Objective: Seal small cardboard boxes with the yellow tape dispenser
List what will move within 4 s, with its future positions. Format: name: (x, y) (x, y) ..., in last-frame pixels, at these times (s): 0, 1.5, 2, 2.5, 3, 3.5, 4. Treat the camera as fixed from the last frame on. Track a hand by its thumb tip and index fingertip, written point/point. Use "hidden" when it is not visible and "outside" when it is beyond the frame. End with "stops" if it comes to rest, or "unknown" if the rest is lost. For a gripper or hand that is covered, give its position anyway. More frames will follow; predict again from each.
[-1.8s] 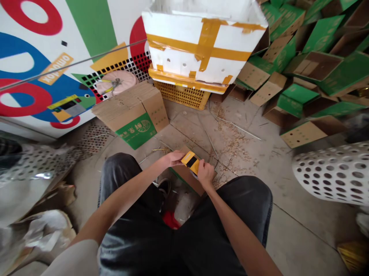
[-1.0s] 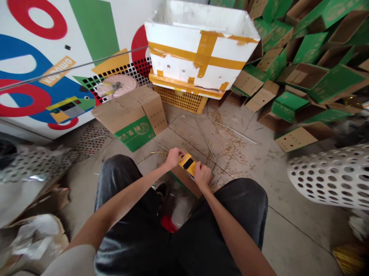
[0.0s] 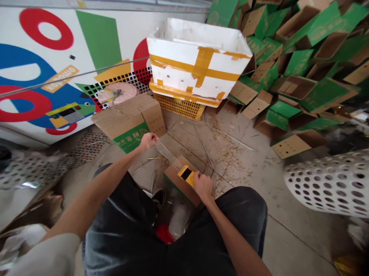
small brown and green cardboard box: (183, 181) hidden hidden (188, 178) (189, 179) (186, 182) (190, 177)
right hand: (200, 172)/(200, 181) (196, 174)/(195, 181) (197, 174)/(196, 181) (197, 173)/(196, 181) (197, 172)/(197, 180) (193, 169)/(196, 177) (195, 174)/(201, 184)

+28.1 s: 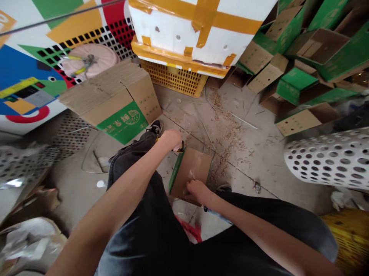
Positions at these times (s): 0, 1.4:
right hand: (186, 198)/(188, 189) (198, 174)/(202, 158)

